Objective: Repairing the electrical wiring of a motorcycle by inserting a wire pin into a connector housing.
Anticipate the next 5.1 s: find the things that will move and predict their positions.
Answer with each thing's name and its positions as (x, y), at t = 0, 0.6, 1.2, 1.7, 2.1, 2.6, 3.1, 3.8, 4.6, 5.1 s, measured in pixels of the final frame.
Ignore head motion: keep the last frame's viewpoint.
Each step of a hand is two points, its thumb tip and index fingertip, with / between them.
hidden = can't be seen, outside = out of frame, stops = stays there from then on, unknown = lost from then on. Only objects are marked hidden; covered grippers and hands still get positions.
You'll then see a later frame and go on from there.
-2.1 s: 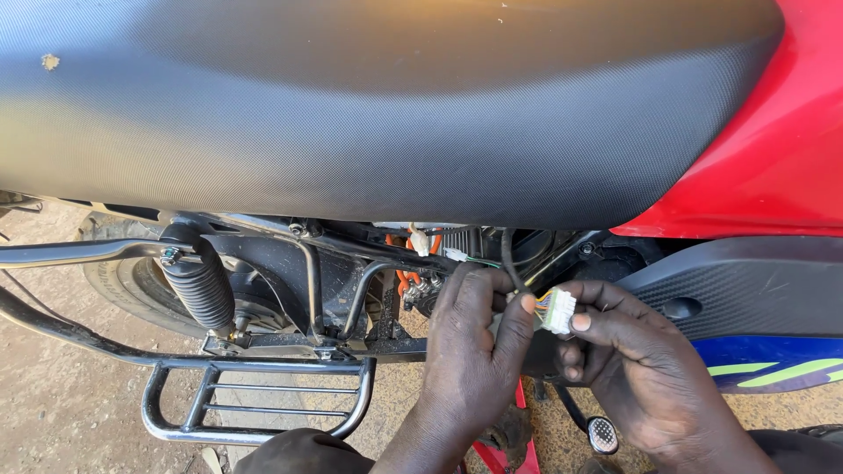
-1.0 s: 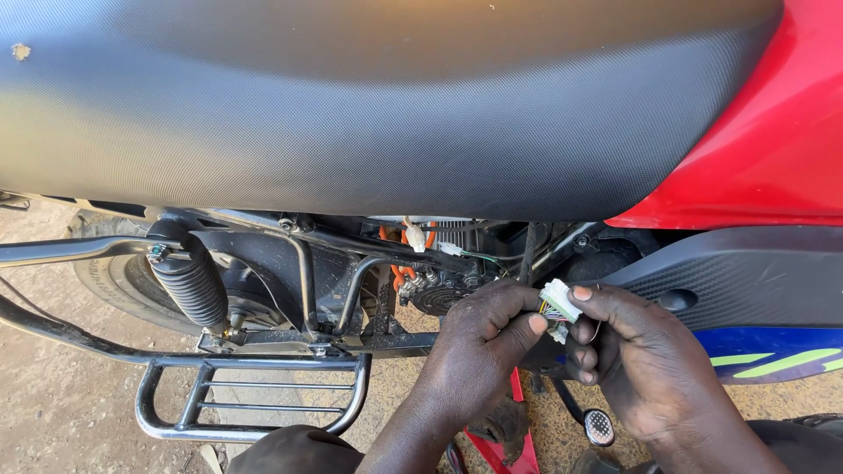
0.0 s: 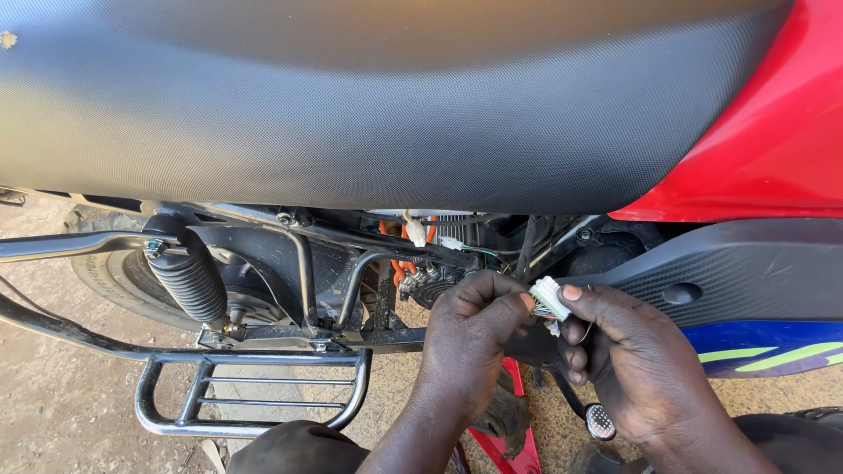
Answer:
white multi-pin connector with wire harness: (549, 299) (550, 297) (558, 287) (544, 274) (544, 271) (529, 263) (526, 261) (567, 284) (573, 289) (565, 284)
thin twisted wire pin: (587, 324) (591, 320) (597, 317) (592, 317) (591, 292) (591, 305) (592, 302) (595, 332) hidden hidden
left hand: (527, 303)/(530, 309) (525, 299)/(532, 311) (535, 303)/(534, 253) (536, 295)/(534, 262) (538, 295)/(531, 262) (513, 288)/(516, 248) (518, 289)/(518, 245) (530, 313)/(538, 235) (544, 305)/(542, 287) (533, 304)/(542, 284)
right hand: (568, 291)/(556, 301) (570, 289)/(553, 295) (578, 277)/(576, 303) (577, 283)/(565, 287) (568, 291)/(556, 273) (559, 301)/(554, 272) (567, 296)/(552, 286) (571, 302)/(577, 309) (579, 307)/(551, 296) (577, 302)/(565, 303)

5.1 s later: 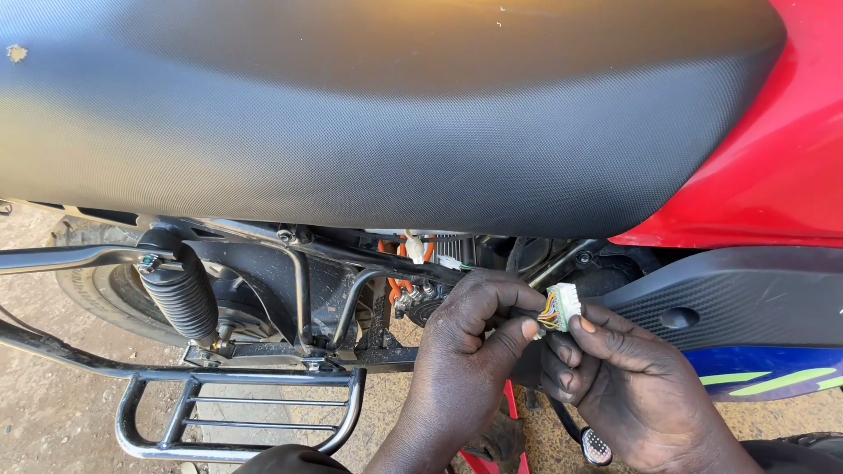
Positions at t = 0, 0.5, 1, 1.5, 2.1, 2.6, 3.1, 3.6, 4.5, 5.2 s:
white multi-pin connector with wire harness: (562, 305) (551, 310) (561, 316) (564, 316) (517, 298) (530, 303) (534, 306) stops
left hand: (532, 325)/(541, 305) (536, 321)/(540, 296) (537, 318)/(558, 319) (541, 324)/(561, 321) (500, 296)/(527, 273) (511, 304)/(534, 278) (517, 309)/(539, 285) (534, 316)/(550, 289) (536, 321)/(549, 290) (528, 313)/(542, 289)
right hand: (574, 323)/(562, 324) (570, 331)/(551, 288) (578, 307)/(581, 341) (581, 305)/(573, 331) (569, 324)/(543, 315) (558, 325)/(542, 319) (549, 326)/(544, 328) (560, 326)/(560, 329) (562, 324)/(561, 338) (550, 330)/(555, 337)

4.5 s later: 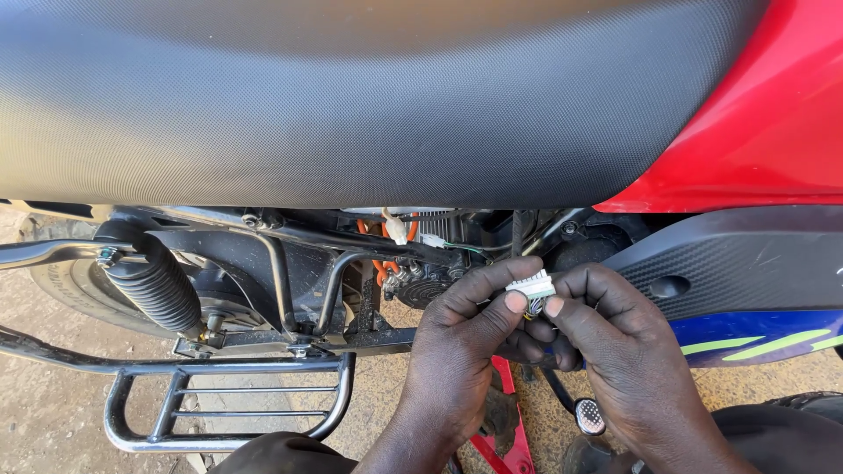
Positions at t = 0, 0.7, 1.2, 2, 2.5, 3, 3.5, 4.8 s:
right hand: (550, 300)/(549, 315) (537, 307)/(543, 314) (539, 305)/(540, 311) (545, 302)/(544, 317) (546, 309)/(547, 312) (548, 306)/(541, 308) (549, 308)/(549, 315) (544, 304)/(536, 303)

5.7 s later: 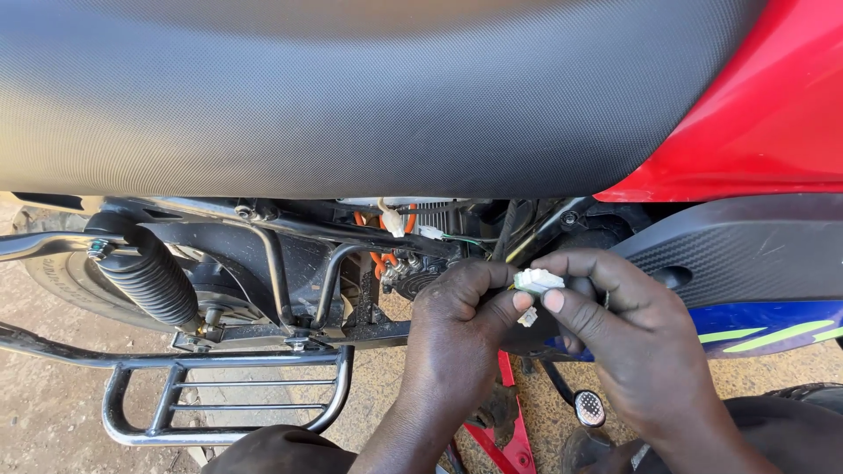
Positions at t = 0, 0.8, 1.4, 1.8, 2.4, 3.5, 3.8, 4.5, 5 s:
white multi-pin connector with wire harness: (537, 280) (528, 280) (540, 299) (540, 307) (566, 320) (482, 266) (473, 288) stops
thin twisted wire pin: hidden (605, 302) (602, 317) (598, 327) (608, 266) (546, 295) (544, 310) (546, 295) (549, 281)
left hand: (526, 295)/(527, 289) (525, 296)/(535, 284) (541, 306)/(550, 293) (539, 311)/(549, 299) (545, 326)/(559, 305) (479, 285)/(476, 237) (519, 299)/(519, 271) (516, 295)/(513, 288) (524, 292)/(525, 294)
right hand: (550, 297)/(540, 268) (551, 293)/(541, 282) (530, 317)/(533, 288) (526, 328)/(532, 295) (645, 246)/(625, 233) (551, 295)/(537, 267) (547, 311)/(540, 283) (532, 310)/(527, 279) (547, 295)/(537, 293)

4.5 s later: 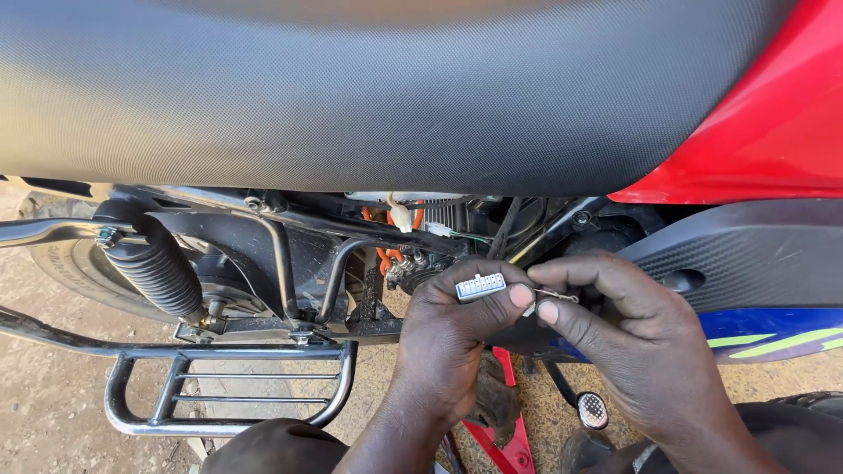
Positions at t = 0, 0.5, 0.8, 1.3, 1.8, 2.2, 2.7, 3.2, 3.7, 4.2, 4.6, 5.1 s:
white multi-pin connector with wire harness: (481, 286) (484, 289) (460, 273) (480, 282) (477, 281) (480, 283) (490, 287) (503, 300) (509, 304) stops
thin twisted wire pin: (556, 295) (559, 281) (594, 266) (567, 279) (566, 272) (572, 283) (576, 271) (585, 294) (573, 298) stops
left hand: (526, 294)/(523, 288) (535, 292)/(535, 294) (507, 275)/(502, 269) (535, 292)/(519, 281) (535, 288)/(518, 276) (535, 293)/(518, 278) (538, 294)/(529, 280) (525, 308)/(538, 294) (517, 316)/(542, 298) stops
right hand: (542, 310)/(537, 278) (557, 295)/(547, 293) (594, 273)/(590, 276) (561, 293)/(554, 290) (563, 284)/(550, 278) (556, 295)/(549, 280) (570, 286)/(555, 267) (569, 302)/(555, 281) (556, 305)/(540, 286) stops

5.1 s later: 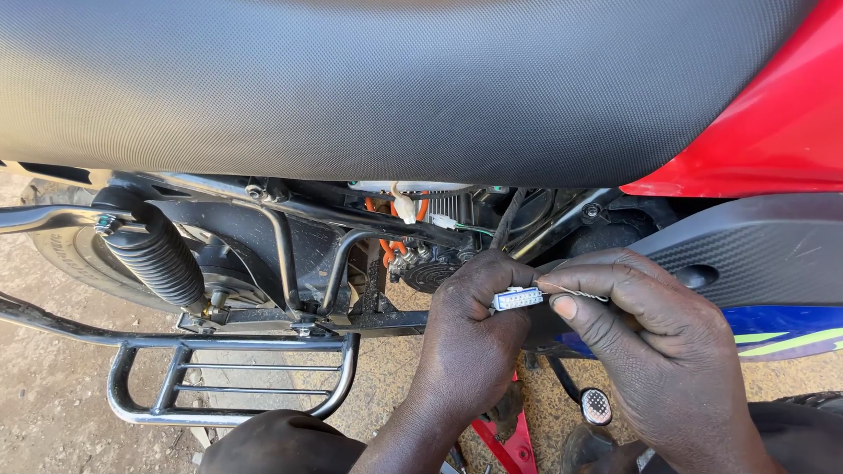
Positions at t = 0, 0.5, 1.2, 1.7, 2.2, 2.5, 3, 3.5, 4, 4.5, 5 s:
left hand: (522, 308)/(547, 297) (526, 306)/(548, 296) (527, 305)/(552, 286) (525, 303)/(550, 297) (523, 309)/(552, 291) (523, 310)/(555, 286) (527, 309)/(549, 296) (529, 309)/(553, 299) (523, 316)/(557, 286) (542, 307)/(553, 294) (539, 309)/(556, 293)
right hand: (559, 300)/(539, 282) (555, 305)/(537, 285) (556, 303)/(536, 274) (567, 296)/(553, 272) (560, 303)/(543, 276) (558, 302)/(542, 275) (553, 306)/(534, 279) (550, 310)/(529, 277) (559, 303)/(542, 274) (563, 306)/(546, 290) (557, 304)/(541, 282)

